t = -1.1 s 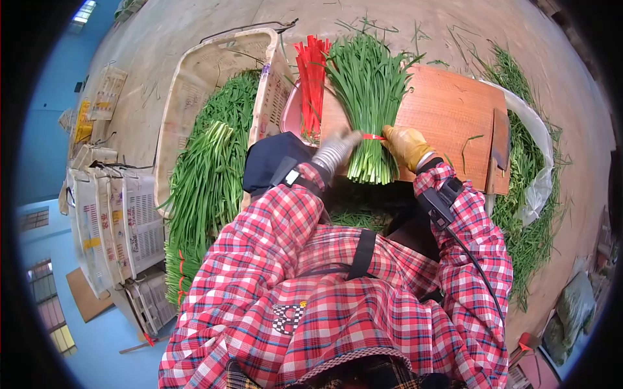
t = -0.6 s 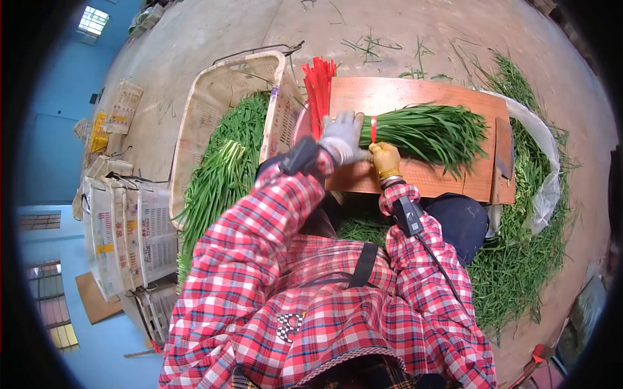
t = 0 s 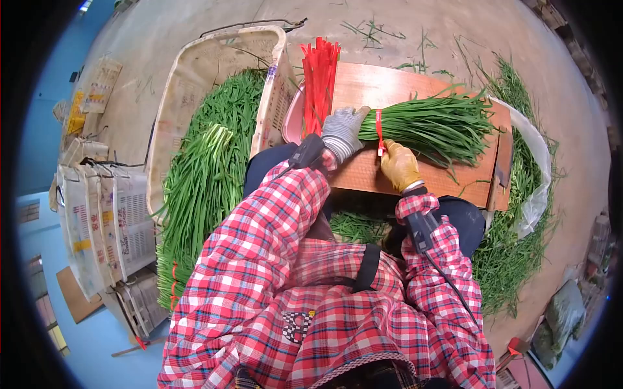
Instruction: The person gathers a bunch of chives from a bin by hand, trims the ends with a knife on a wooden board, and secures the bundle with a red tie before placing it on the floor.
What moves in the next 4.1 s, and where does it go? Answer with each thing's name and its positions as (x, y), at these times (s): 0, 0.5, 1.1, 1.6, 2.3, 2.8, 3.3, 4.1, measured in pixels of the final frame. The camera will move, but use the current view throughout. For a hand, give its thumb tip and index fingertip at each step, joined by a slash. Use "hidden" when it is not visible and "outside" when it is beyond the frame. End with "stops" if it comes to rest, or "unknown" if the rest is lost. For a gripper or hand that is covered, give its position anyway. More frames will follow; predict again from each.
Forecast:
bunch of green chives: (419, 127) (418, 124) (423, 131) (476, 81) (360, 83) (358, 91) (358, 68) (310, 110)
red tie: (379, 128) (381, 123) (392, 152) (389, 131) (383, 93) (394, 100) (349, 69) (321, 82)
left hand: (363, 141)/(366, 110) (364, 138)/(366, 105) (380, 178)/(385, 155) (435, 145)/(428, 87) (340, 66)/(349, 62) (351, 68)/(357, 67) (317, 53)/(345, 52) (268, 227)/(200, 180)
right hand: (382, 149)/(381, 149) (388, 135)/(382, 148) (409, 151)/(393, 146) (439, 141)/(455, 98) (529, 149)/(549, 118) (491, 181)/(527, 149) (523, 240)/(515, 226) (342, 101)/(318, 83)

